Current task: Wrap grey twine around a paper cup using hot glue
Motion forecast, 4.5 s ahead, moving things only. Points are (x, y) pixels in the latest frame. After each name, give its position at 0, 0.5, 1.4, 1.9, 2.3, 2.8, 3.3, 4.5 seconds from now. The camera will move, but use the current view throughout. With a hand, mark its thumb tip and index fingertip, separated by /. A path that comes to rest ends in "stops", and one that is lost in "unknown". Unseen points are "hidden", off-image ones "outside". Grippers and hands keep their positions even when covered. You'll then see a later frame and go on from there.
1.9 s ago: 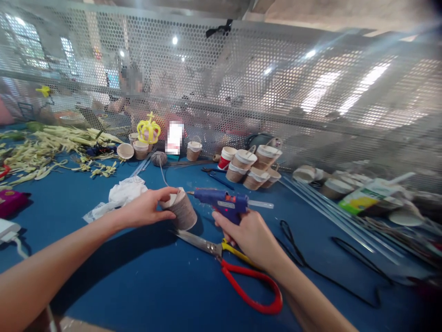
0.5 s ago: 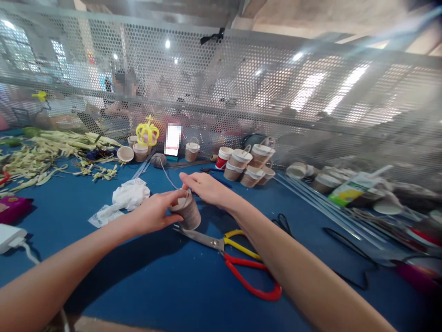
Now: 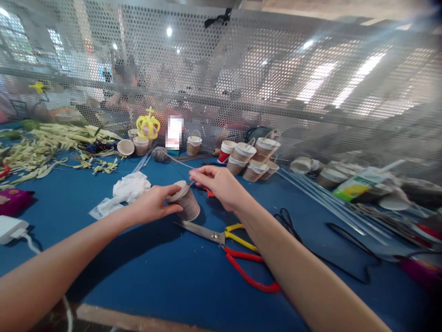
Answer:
twine-wrapped paper cup: (186, 202) (189, 204) (195, 209) (190, 193) (192, 199) (191, 204) (192, 201) (196, 190)
grey twine: (179, 162) (185, 167) (183, 167) (173, 171) stops
left hand: (183, 207)/(183, 197) (184, 209)/(185, 204) (188, 214)/(190, 211) (183, 203)/(184, 198) (184, 204)/(186, 201) (185, 202)/(179, 208) (170, 174)/(170, 173) (185, 197)/(176, 212)
right hand: (190, 173)/(190, 178) (198, 177)/(199, 184) (196, 180)/(198, 191) (188, 203)/(183, 183) (185, 216)/(190, 185) (185, 222)/(187, 190) (198, 196)/(187, 194) (200, 190)/(190, 187)

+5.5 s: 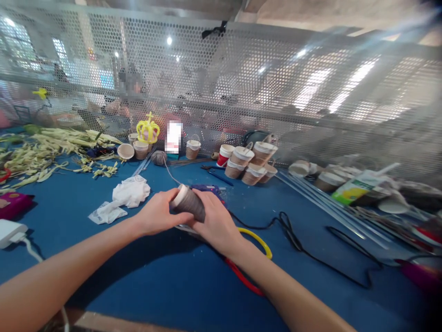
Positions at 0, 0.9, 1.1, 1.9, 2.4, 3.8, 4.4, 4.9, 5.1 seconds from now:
twine-wrapped paper cup: (189, 203) (185, 209) (190, 206) (192, 212) (191, 209) stops
blue hot glue gun: (213, 192) (213, 192) (213, 192) (209, 192) (207, 192) (222, 215) stops
left hand: (191, 214)/(188, 200) (180, 189)/(179, 203) (186, 201)/(187, 204) (187, 218)/(179, 219) (186, 214)/(187, 213) (186, 213)/(190, 197) stops
right hand: (186, 217)/(189, 191) (185, 224)/(187, 194) (184, 222)/(187, 195) (175, 163)/(165, 185) (210, 195)/(216, 198) (215, 221)/(217, 224) (217, 219)/(218, 225) stops

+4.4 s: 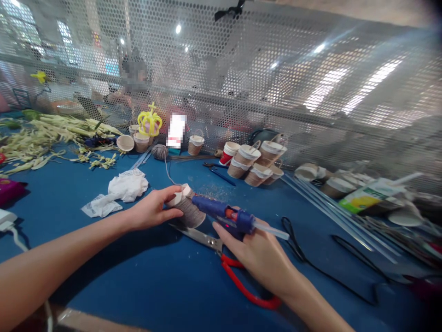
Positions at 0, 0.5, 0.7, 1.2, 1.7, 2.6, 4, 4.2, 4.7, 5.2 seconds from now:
blue hot glue gun: (226, 217) (224, 220) (225, 220) (232, 212) (233, 215) (236, 208) (235, 207) (235, 207) (230, 216) (234, 198)
right hand: (216, 221)/(217, 228) (217, 222)/(219, 229) (217, 223)/(219, 229) (225, 218)/(219, 222) (229, 218)/(222, 226) (228, 214)/(225, 223) (227, 213)/(224, 223) (228, 215)/(225, 225) (221, 223)/(220, 228) (222, 208)/(235, 225)

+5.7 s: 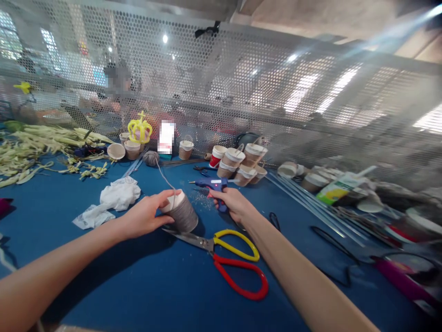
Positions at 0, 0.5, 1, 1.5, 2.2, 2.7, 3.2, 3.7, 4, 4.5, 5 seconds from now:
blue hot glue gun: (215, 187) (201, 190) (204, 191) (208, 192) (208, 192) (208, 192) (208, 192) (208, 192) (208, 192) (204, 194) (209, 182)
grey twine: (164, 176) (164, 176) (168, 171) (177, 174) (176, 177) (171, 181) (170, 182) (164, 180) stops
left hand: (171, 218)/(180, 192) (172, 218)/(182, 192) (173, 217)/(180, 192) (175, 217)/(180, 204) (177, 220)/(184, 207) (177, 221)/(182, 209) (178, 230)/(183, 214) (177, 222)/(182, 206) (176, 214)/(183, 209) (173, 212)/(178, 215) (177, 209)/(181, 214)
right hand: (207, 191)/(207, 193) (196, 184)/(198, 192) (181, 184)/(179, 189) (192, 186)/(192, 192) (189, 189)/(192, 194) (190, 188)/(190, 196) (185, 192)/(183, 197) (174, 217)/(177, 193) (172, 220)/(176, 191) (204, 191)/(208, 192) (211, 195)/(213, 192)

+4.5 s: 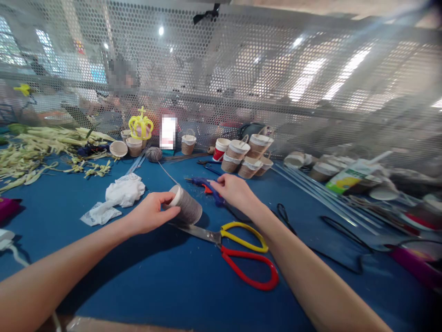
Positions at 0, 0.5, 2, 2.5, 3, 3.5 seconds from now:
blue hot glue gun: (209, 187) (214, 175) (220, 208) (229, 191) (226, 193) (220, 216)
left hand: (179, 207)/(184, 209) (182, 203)/(186, 208) (175, 192)/(171, 209) (182, 205)/(172, 218) (181, 202)/(174, 217) (179, 195)/(186, 209)
right hand: (209, 184)/(213, 185) (216, 189)/(218, 185) (212, 220)/(216, 226) (216, 200)/(209, 198) (209, 203)/(205, 205) (213, 225)/(216, 228)

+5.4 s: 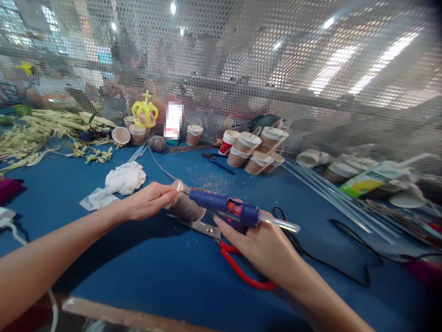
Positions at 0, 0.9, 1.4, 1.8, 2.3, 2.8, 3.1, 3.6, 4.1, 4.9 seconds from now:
blue hot glue gun: (228, 208) (221, 217) (229, 208) (235, 203) (236, 199) (237, 199) (236, 199) (232, 211) (223, 221) (239, 201)
right hand: (219, 214)/(223, 224) (216, 224)/(220, 230) (222, 214)/(218, 222) (231, 219)/(219, 224) (224, 207)/(237, 224) (224, 208)/(242, 226) (223, 211)/(242, 235) (228, 220)/(221, 226) (218, 228)/(218, 234) (225, 209)/(230, 215)

